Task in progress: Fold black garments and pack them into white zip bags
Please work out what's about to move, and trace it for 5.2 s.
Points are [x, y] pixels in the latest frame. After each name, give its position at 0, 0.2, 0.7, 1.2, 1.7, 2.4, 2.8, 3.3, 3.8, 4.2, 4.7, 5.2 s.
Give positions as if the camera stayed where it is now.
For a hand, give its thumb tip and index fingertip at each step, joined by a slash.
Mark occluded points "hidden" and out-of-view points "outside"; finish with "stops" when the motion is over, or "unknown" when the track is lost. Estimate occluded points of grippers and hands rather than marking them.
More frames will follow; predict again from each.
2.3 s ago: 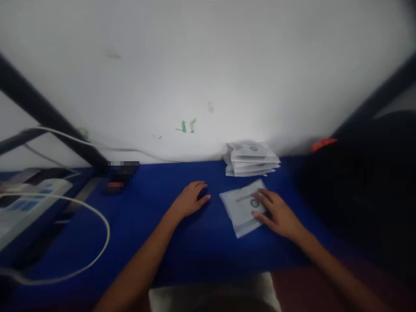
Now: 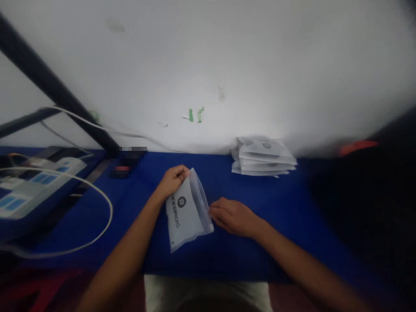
white zip bag with logo: [188, 211] [192, 218] [198, 240] [219, 187] [212, 190] [209, 172] [204, 165] stops
black garment: hidden hidden hidden [224, 207] [225, 212] [222, 213] [221, 215] [219, 215] [206, 208] [210, 210] [216, 222] [227, 228]
left hand: [189, 173]/[187, 178] [198, 178]/[196, 183] [217, 192]/[218, 194] [214, 213]/[219, 186] [205, 218]/[211, 197] [204, 191]/[210, 180] [188, 177]/[193, 171] [220, 207]/[220, 177] [187, 207]/[198, 191] [215, 210]/[215, 205] [153, 212]/[150, 216] [212, 210]/[214, 209]
right hand: [216, 215]/[210, 214] [219, 205]/[209, 202] unknown

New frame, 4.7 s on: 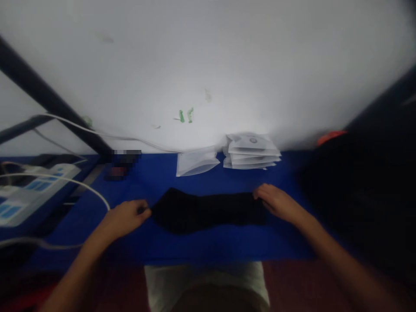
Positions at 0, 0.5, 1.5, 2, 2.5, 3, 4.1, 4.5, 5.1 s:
black garment: [208, 211] [218, 216] [213, 205] [209, 212] [218, 220] stops
white zip bag with logo: [252, 141] [252, 141] [252, 141] [252, 141] [250, 141] [247, 141] [202, 226] [199, 234] [196, 232]
left hand: [150, 209]/[147, 213] [205, 202]/[207, 201] [190, 231]/[193, 230] [187, 248]/[191, 242] [221, 228]/[225, 195] [231, 218]/[228, 188] [214, 182]/[212, 189] [216, 189]/[212, 197] [218, 187]/[215, 193]
right hand: [265, 198]/[253, 200] [259, 207]/[253, 199] [254, 206]/[248, 186] [271, 226]/[270, 223] [259, 164]/[259, 150] [259, 151]/[253, 143] [223, 193]/[217, 193] [222, 197]/[217, 199] [220, 196]/[217, 199]

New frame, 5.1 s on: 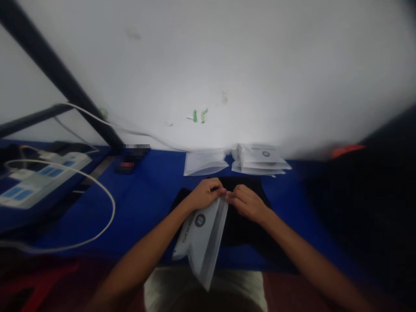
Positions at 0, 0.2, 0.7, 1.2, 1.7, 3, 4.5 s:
white zip bag with logo: [203, 234] [204, 225] [204, 214] [208, 229] [236, 186] [199, 159] [208, 163]
black garment: hidden hidden hidden hidden [247, 205] [233, 205] [219, 194]
left hand: [228, 191]/[223, 196] [220, 180]/[214, 187] [213, 174]/[210, 180] [230, 191]/[230, 192] [212, 183]/[206, 189] [194, 167]/[196, 165] [209, 181]/[207, 182]
right hand: [230, 200]/[226, 203] [224, 216]/[222, 220] [231, 211]/[222, 209] [218, 218]/[214, 221] [248, 195]/[240, 188] [243, 205]/[226, 197] [248, 202]/[229, 187]

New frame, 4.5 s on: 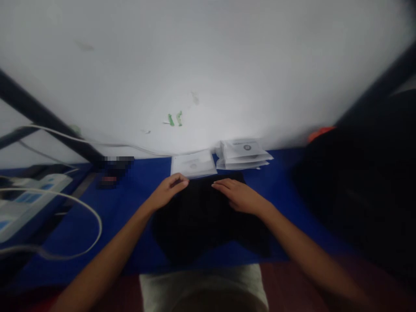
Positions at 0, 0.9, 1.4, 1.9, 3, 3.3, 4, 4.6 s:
black garment: [202, 195] [190, 197] [208, 207] [212, 206] [208, 205] [204, 214] [208, 223] [208, 223]
white zip bag with logo: [244, 149] [244, 149] [244, 149] [244, 149] [244, 149] [244, 149] [240, 151] [235, 152]
left hand: [188, 183]/[189, 185] [143, 192]/[140, 188] [170, 209]/[169, 189] [197, 202]/[199, 205] [188, 204]/[191, 200] [184, 261]/[190, 247] [190, 249]/[193, 212] [199, 232]/[204, 207]
right hand: [232, 198]/[211, 187] [237, 192]/[226, 192] [266, 203]/[252, 201] [252, 198]/[249, 197] [239, 199]/[233, 194] [252, 236]/[250, 233] [246, 165]/[243, 155] [245, 157]/[239, 153]

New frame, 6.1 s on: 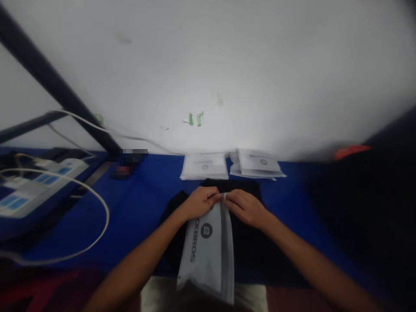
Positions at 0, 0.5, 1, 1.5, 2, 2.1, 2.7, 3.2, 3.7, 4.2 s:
white zip bag with logo: [208, 247] [201, 220] [204, 246] [210, 243] [225, 200] [234, 190] [205, 163] stops
black garment: hidden hidden hidden hidden [241, 211] [245, 200] [237, 204] [230, 198] [222, 205] [223, 204]
left hand: [223, 195]/[216, 204] [202, 178]/[194, 186] [225, 197]/[220, 206] [224, 194]/[217, 204] [214, 184]/[212, 179] [216, 189]/[214, 194] [186, 152]/[186, 153] [237, 204]/[234, 179] [207, 214]/[217, 194] [208, 211]/[221, 190]
right hand: [228, 204]/[223, 206] [231, 223]/[223, 224] [221, 235]/[208, 230] [219, 226]/[220, 228] [241, 199]/[237, 194] [247, 192]/[243, 186] [248, 207]/[235, 196] [244, 203]/[230, 198] [240, 203]/[228, 196] [239, 203]/[228, 198]

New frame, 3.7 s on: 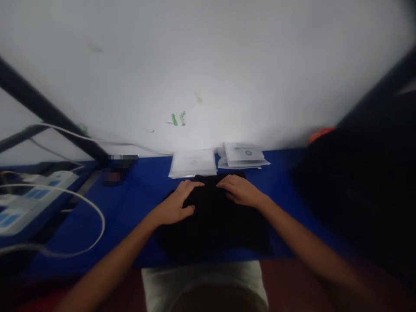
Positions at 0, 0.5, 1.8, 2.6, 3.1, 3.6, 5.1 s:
black garment: [209, 196] [210, 195] [198, 197] [216, 206] [212, 205] [230, 227] [230, 227]
white zip bag with logo: [245, 153] [245, 153] [245, 153] [245, 153] [245, 153] [245, 153] [191, 239]
left hand: [196, 206]/[204, 187] [198, 204]/[208, 183] [155, 196]/[147, 204] [193, 202]/[196, 201] [196, 199]/[192, 193] [188, 257]/[197, 222] [211, 186]/[211, 189]
right hand: [228, 192]/[216, 188] [226, 192]/[216, 189] [251, 191]/[242, 192] [256, 201]/[248, 197] [236, 193]/[233, 182] [252, 222]/[249, 214] [209, 211]/[203, 210]

